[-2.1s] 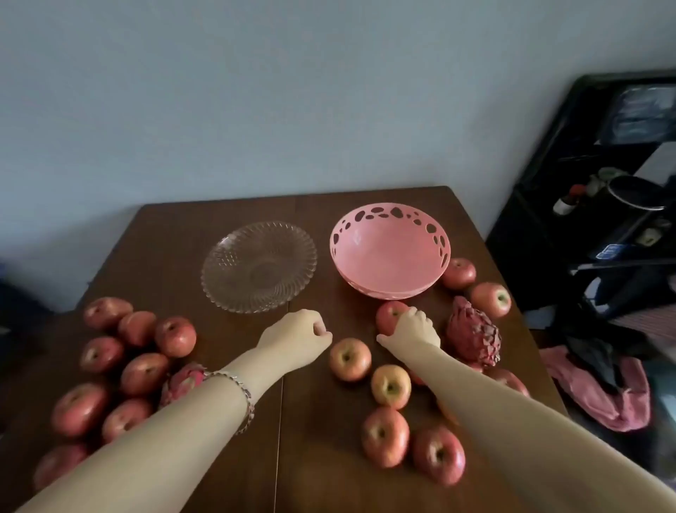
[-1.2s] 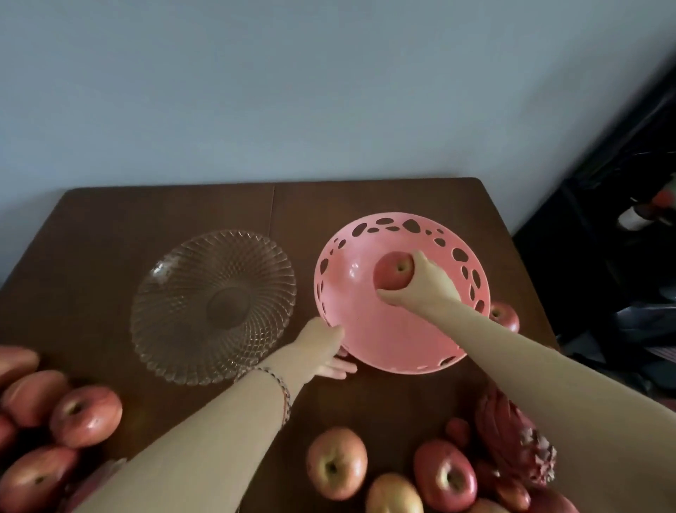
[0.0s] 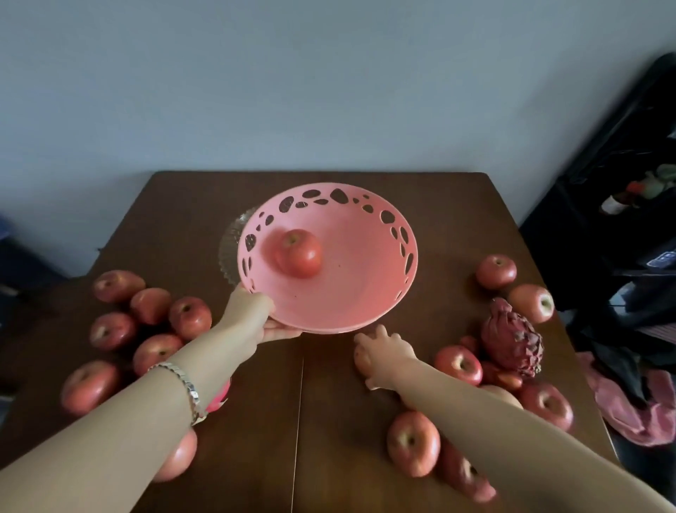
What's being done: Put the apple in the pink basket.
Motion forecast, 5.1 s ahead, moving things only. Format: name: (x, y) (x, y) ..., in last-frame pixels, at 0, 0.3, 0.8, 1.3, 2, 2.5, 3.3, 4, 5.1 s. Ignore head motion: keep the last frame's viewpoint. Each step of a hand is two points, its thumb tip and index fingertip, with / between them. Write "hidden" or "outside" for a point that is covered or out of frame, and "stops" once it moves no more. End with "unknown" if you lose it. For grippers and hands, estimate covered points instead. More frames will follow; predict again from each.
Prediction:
pink perforated basket: (327, 257) (306, 305) (313, 383) (320, 381) stops
small red apple: (299, 253) (299, 253) (299, 253) (292, 360) (299, 353) stops
orange-yellow apple: (369, 358) (424, 316) (354, 327) (341, 355) (352, 359) (345, 360) stops
small yellow apple: (420, 389) (420, 389) (420, 389) (420, 389) (420, 389) (429, 392) (294, 400) (296, 405) (292, 405)
deep red apple: (458, 366) (458, 366) (458, 366) (458, 366) (452, 369) (483, 330) (343, 406) (333, 406) (340, 407)
pale green apple: (501, 399) (501, 399) (501, 399) (501, 399) (501, 399) (501, 399) (501, 399) (501, 399) (453, 381)
left hand: (269, 317)/(275, 280) (233, 355)/(245, 323) (242, 419)/(258, 379) (278, 405)/(281, 347) (352, 352)/(362, 304) (434, 409)/(429, 362) (304, 426)/(293, 376) (298, 419)/(312, 383) (505, 417)/(486, 360)
right hand: (368, 387)/(356, 334) (402, 335)/(426, 296) (334, 356)/(359, 310) (339, 381)/(339, 328) (467, 393)/(433, 342) (470, 351)/(474, 301) (346, 438)/(342, 376) (330, 429)/(329, 387) (450, 427)/(460, 346)

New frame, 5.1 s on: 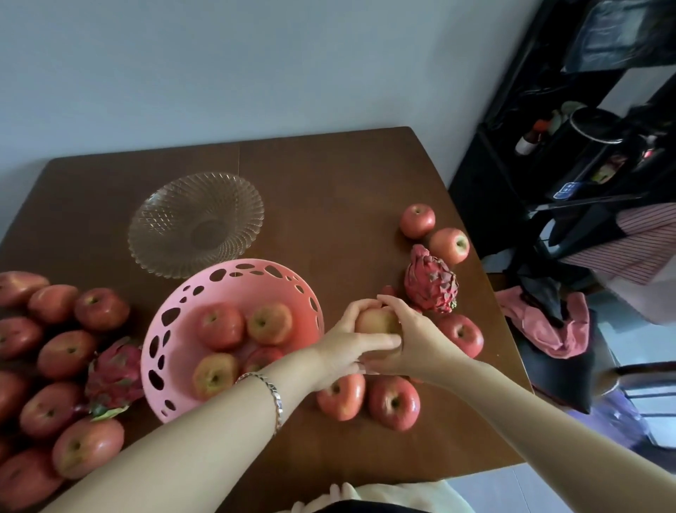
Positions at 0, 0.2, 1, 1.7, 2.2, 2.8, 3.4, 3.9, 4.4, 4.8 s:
pale green apple: (377, 328) (376, 336) (271, 317) (191, 328) (181, 331) (180, 341) (181, 340) (198, 345) (194, 349) (194, 351)
pinkish red apple: (459, 336) (451, 336) (349, 281) (240, 286) (238, 287) (243, 290) stops
large orange-red apple: (341, 395) (341, 395) (341, 395) (341, 395) (341, 395) (341, 395) (334, 370) (250, 306) (215, 405) (216, 405)
left hand: (406, 349)/(392, 301) (393, 333)/(385, 306) (274, 306)/(267, 291) (178, 316)/(172, 315) (194, 343)/(165, 303) (203, 344)/(164, 311) (207, 348)/(169, 317) (219, 355)/(186, 313) (201, 351)/(187, 313) (202, 360)/(182, 322)
right hand: (362, 368)/(372, 293) (416, 354)/(414, 297) (323, 305)/(352, 252) (231, 305)/(242, 264) (240, 310)/(234, 274) (364, 277)/(373, 254) (328, 403)/(332, 359) (248, 344)/(238, 279) (214, 442)/(194, 374) (225, 434)/(208, 370)

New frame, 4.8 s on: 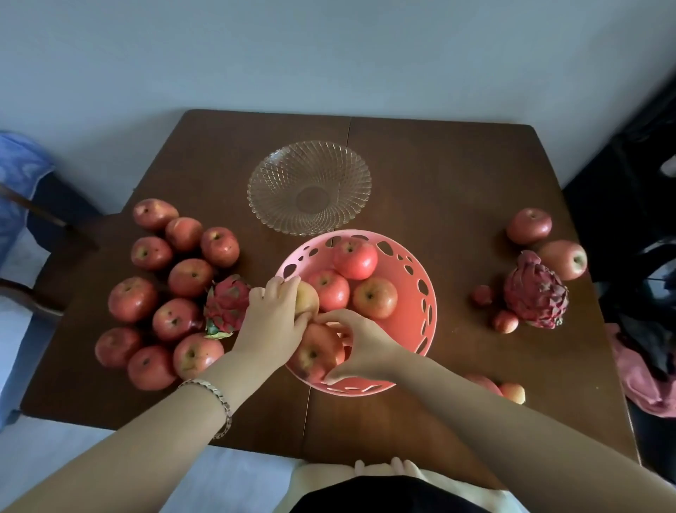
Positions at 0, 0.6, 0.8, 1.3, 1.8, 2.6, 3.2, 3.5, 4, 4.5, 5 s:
pinkish red apple: (355, 258) (355, 258) (355, 258) (355, 258) (353, 256) (349, 253) (361, 253) (430, 256) stops
large orange-red apple: (316, 352) (321, 349) (319, 354) (323, 358) (322, 358) (341, 361) (341, 361) (341, 361) (329, 358) (318, 346) (330, 351)
large red apple: (483, 387) (483, 387) (483, 387) (462, 341) (319, 256) (317, 251) (324, 255) (385, 249) stops
left hand: (309, 310)/(295, 272) (321, 315)/(312, 280) (315, 316)/(310, 283) (324, 323)/(311, 289) (332, 316)/(292, 272) (339, 263)/(320, 232) (345, 270)/(320, 231) (329, 298)/(303, 254) (333, 345)/(343, 304) (338, 368)/(330, 317) (362, 349)/(335, 322)
right hand: (322, 380)/(312, 319) (346, 378)/(334, 329) (450, 360)/(432, 324) (446, 369)/(451, 322) (301, 281)/(307, 235) (343, 274)/(349, 235) (352, 271)/(367, 232) (329, 318)/(334, 283) (320, 343)/(322, 334) (386, 318)/(380, 307) (445, 328)/(436, 307)

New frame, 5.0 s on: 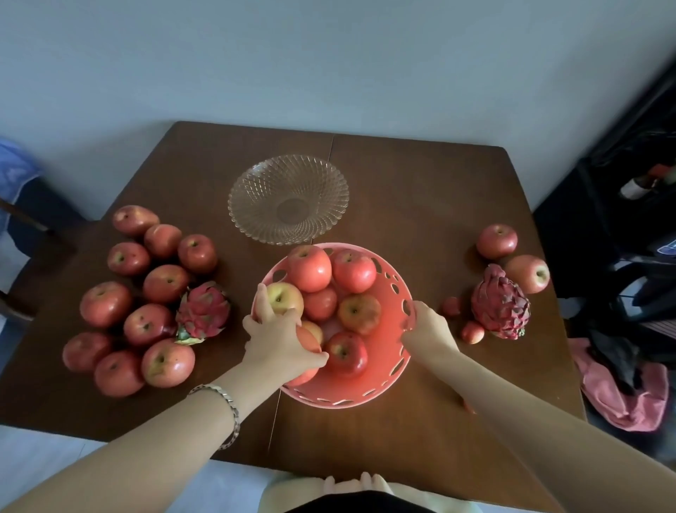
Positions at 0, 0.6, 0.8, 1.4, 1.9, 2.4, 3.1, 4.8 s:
pink perforated basket: (334, 325) (376, 315) stops
pale green apple: (281, 303) (323, 288) stops
large orange-red apple: (299, 358) (338, 347) (340, 349) (336, 354) (350, 354) (345, 342) (342, 341) (331, 343)
pink and yellow apple: (526, 274) (523, 268) (522, 266) (481, 250) (394, 356) (387, 359) (378, 358) (381, 369)
left hand: (328, 356)/(305, 328) (368, 344)/(344, 298) (371, 343)/(347, 303) (369, 343)/(343, 309) (370, 375)/(365, 343) (356, 368)/(364, 331) (346, 363)/(365, 326) unknown
right hand: (411, 337)/(404, 316) (511, 263)/(508, 255) (514, 262)/(539, 255) (458, 267)/(473, 225) (381, 387)/(380, 324) (377, 391)/(378, 337) (355, 378)/(360, 330) (289, 337)/(290, 290)

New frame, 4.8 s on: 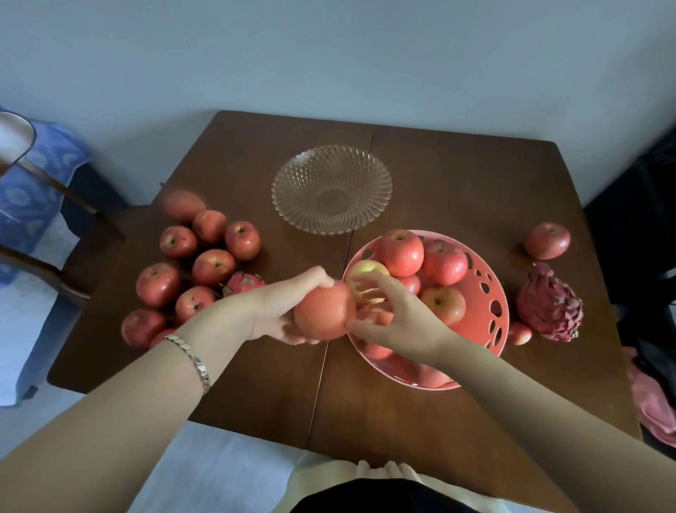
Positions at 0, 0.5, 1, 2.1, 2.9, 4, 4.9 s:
red apple with green patch: hidden (440, 304) (480, 324) (466, 340) (475, 334) (476, 339) (471, 339)
round red apple: (546, 241) (546, 241) (546, 241) (538, 237) (485, 282) (476, 287) (484, 288)
right hand: (344, 324)/(344, 279) (417, 341)/(425, 273) (475, 345)/(468, 290) (523, 248)/(531, 224) (464, 293)/(467, 263) (457, 289)/(453, 261) (530, 278)/(521, 271)

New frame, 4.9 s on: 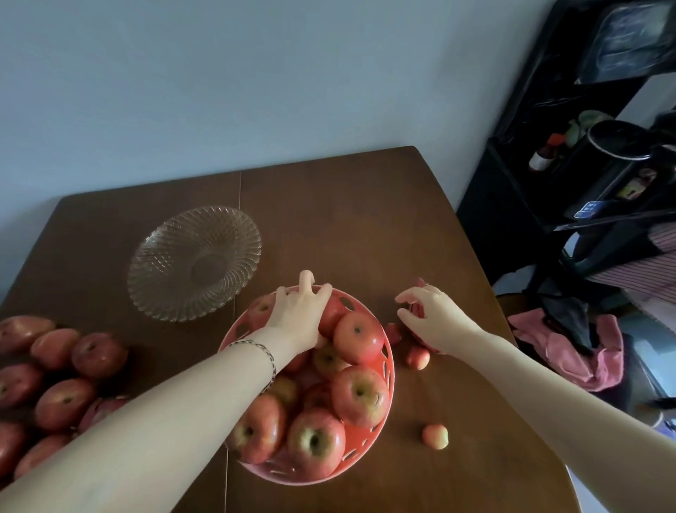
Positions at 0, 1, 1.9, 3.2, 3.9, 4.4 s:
dark red dragon fruit: (425, 314) (426, 279) (293, 364) stops
small dark red plum: (393, 333) (393, 333) (393, 333) (496, 397) (345, 369) (330, 373)
small red-orange plum: (418, 358) (418, 358) hidden (484, 375) (390, 336) (322, 308)
small yellow-orange plum: (435, 436) (435, 436) (435, 436) (452, 408) (329, 403) (325, 404)
left hand: (321, 338)/(324, 294) (273, 345)/(268, 299) (312, 385)/(288, 326) (463, 422)/(458, 393) (336, 403)/(326, 362) (298, 384)/(309, 365)
right hand: (400, 309)/(394, 300) (399, 304)/(428, 256) (394, 343)/(404, 310) (473, 343)/(470, 362) (338, 358)/(328, 354) (318, 320)/(314, 294)

